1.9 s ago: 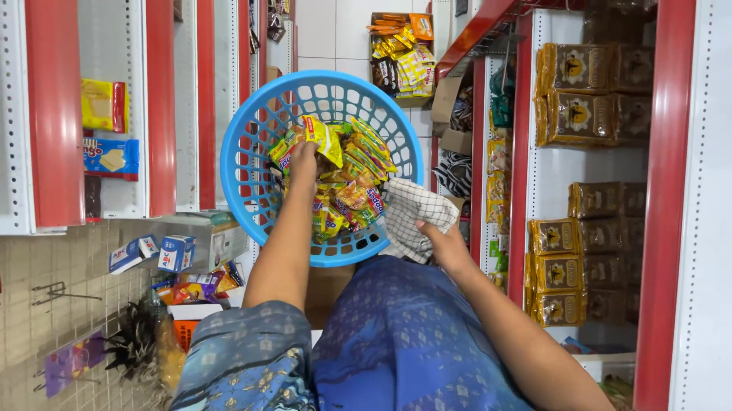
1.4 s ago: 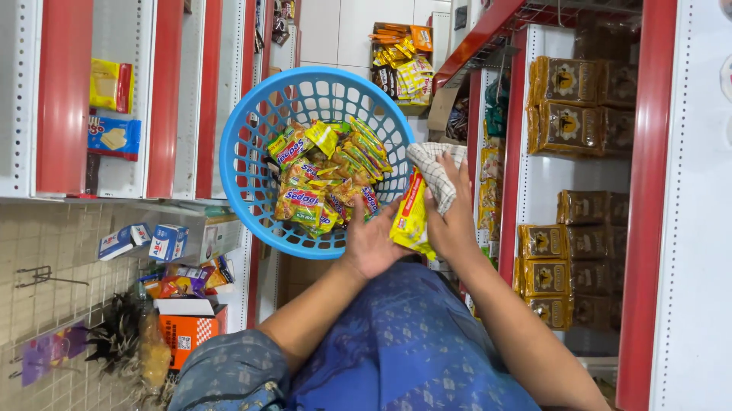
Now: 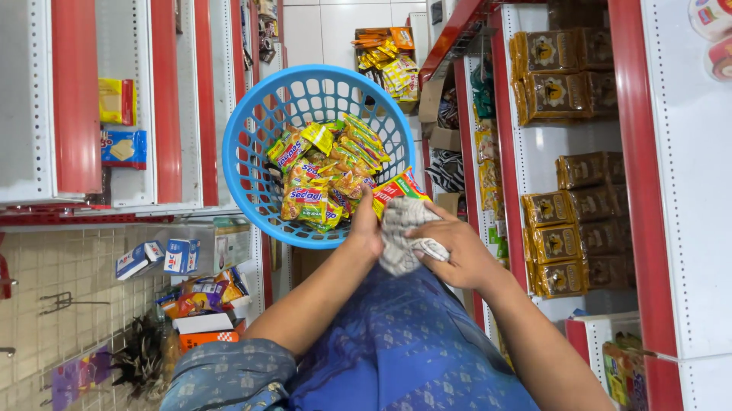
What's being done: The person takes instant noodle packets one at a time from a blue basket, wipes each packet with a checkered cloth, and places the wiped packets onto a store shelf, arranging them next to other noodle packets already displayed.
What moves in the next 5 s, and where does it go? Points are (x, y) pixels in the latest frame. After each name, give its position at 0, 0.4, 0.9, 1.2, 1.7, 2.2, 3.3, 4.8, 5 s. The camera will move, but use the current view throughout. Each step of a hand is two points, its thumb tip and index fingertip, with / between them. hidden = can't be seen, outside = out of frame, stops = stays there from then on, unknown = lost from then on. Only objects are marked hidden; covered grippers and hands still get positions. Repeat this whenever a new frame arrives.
white checkered cloth: (406, 234) (467, 299) (559, 400) outside outside outside outside (361, 178) (357, 176)
yellow Indomie Kari Ayam noodle packet: (399, 194) (456, 226) (586, 350) outside outside outside hidden hidden hidden
yellow Indomie Kari Ayam noodle packet: (318, 137) (318, 137) (318, 137) (318, 137) (318, 137) (318, 137) (318, 137) (306, 118) (304, 118)
left hand: (365, 183)/(404, 186) (420, 193)/(449, 196) (556, 308)/(554, 311) outside outside outside (567, 410)/(561, 390) (306, 121)/(292, 127) (310, 125)/(296, 130)
right hand: (418, 254)/(413, 244) (471, 272)/(473, 263) (584, 383)/(584, 373) outside outside outside outside/(571, 400) (386, 191)/(370, 173) (384, 188)/(368, 172)

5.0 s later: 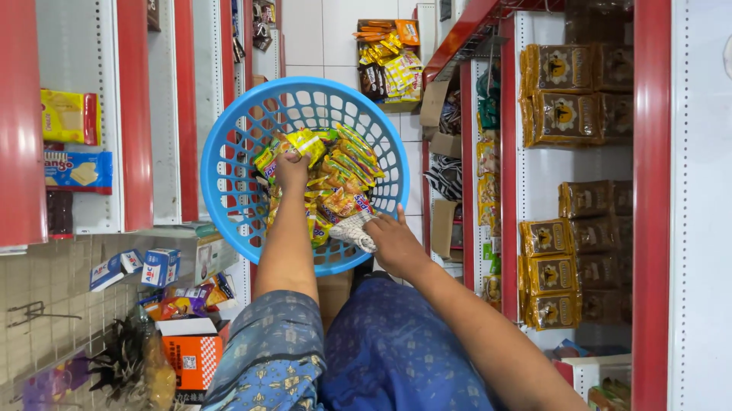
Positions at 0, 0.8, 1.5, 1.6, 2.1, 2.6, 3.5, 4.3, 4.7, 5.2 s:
white checkered cloth: (355, 231) (397, 201) (414, 304) (484, 285) (444, 255) (519, 404) outside outside outside outside
yellow Indomie Kari Ayam noodle packet: (302, 146) (324, 197) (382, 228) (392, 237) (445, 272) (497, 305) outside outside outside outside
left hand: (309, 154)/(293, 158) (294, 191)/(298, 179) (375, 203)/(390, 204) (369, 206)/(382, 208) (421, 242)/(430, 232) (476, 254)/(481, 259) outside outside outside outside
right hand: (382, 245)/(366, 228) (405, 206)/(400, 193) (458, 318)/(435, 298) (511, 291)/(492, 273) (451, 309)/(427, 265) (514, 383)/(532, 379) outside outside outside outside

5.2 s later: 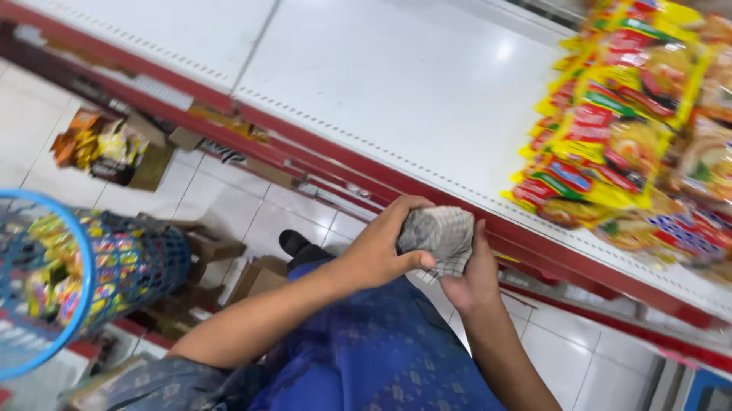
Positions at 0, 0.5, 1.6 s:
white checkered cloth: (438, 240) (260, 238) (100, 192)
left hand: (437, 268)/(431, 216) (234, 233)/(224, 218) (52, 301)/(40, 292)
right hand: (481, 220)/(450, 212) (264, 236)/(264, 229) (89, 174)/(102, 179)

